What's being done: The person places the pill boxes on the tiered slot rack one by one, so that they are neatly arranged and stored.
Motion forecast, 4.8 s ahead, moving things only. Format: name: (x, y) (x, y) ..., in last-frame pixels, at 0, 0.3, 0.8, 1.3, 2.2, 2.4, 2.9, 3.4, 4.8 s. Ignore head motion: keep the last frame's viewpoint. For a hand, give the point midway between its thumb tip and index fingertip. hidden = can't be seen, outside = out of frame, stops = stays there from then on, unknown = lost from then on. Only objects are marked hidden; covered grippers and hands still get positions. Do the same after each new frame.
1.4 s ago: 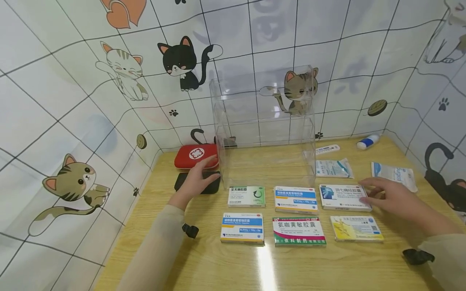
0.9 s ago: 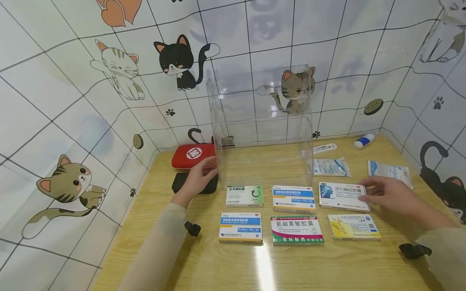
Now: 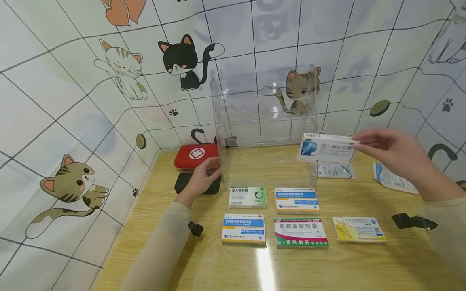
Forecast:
white pill box with blue head picture: (327, 149) (302, 108) (260, 71) (245, 77) (240, 82) stops
yellow and white pill box: (359, 230) (359, 230) (359, 230) (359, 230) (359, 230) (359, 230) (359, 230) (360, 226) (326, 143)
right hand: (357, 143) (332, 106) (285, 67) (267, 68) (292, 118) (305, 143) (340, 192) (371, 216) (351, 139)

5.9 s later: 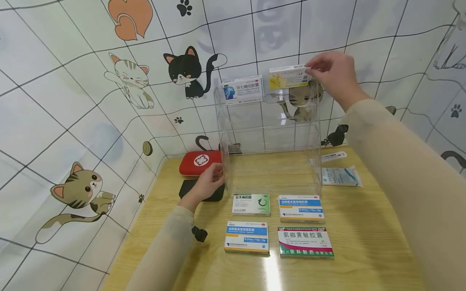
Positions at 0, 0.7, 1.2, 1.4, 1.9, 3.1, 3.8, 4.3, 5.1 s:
yellow and white pill box: (289, 78) (293, 83) (290, 85) stops
blue, white and orange pill box: (301, 208) (301, 208) (301, 208) (301, 208) (301, 208) (303, 208) (289, 166) (262, 112) (245, 115)
right hand: (310, 67) (315, 87) (309, 78) (309, 85) (319, 158) (322, 204) (315, 162) (286, 108) (264, 106)

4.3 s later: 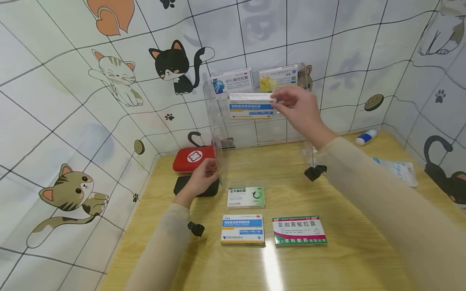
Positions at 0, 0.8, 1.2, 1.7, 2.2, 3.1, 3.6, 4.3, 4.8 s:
blue, white and orange pill box: (251, 106) (235, 109) stops
pink, green and white pill box: (299, 231) (299, 231) (299, 231) (299, 231) (298, 229) (296, 190) (282, 111) (279, 92) (274, 104)
right hand: (275, 101) (253, 100) (265, 127) (299, 185) (314, 222) (322, 183) (311, 106) (302, 82) (297, 95)

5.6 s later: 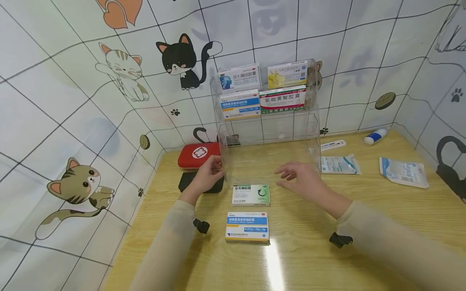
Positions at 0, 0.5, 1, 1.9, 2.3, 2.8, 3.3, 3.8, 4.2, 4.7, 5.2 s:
blue, white and orange pill box: (247, 226) (247, 226) (247, 225) (253, 140) (246, 119) (246, 127) stops
small green and white pill box: (250, 195) (250, 195) (250, 195) (250, 195) (250, 195) (250, 195) (250, 195) (250, 194) (251, 197) (256, 199) (272, 149)
right hand: (280, 178) (267, 218) (265, 222) (275, 136) (267, 116) (266, 124) (269, 177) (268, 195) (271, 195) (276, 191) (298, 145)

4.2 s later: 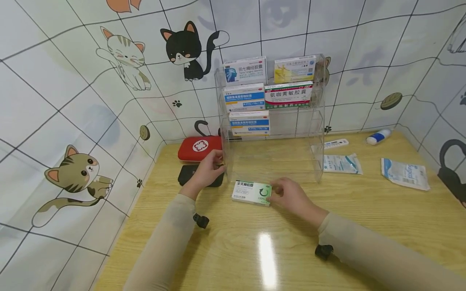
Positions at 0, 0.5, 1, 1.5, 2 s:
small green and white pill box: (252, 193) (257, 196) (276, 146) (301, 102) (293, 119)
right hand: (272, 192) (278, 188) (303, 143) (327, 100) (317, 113)

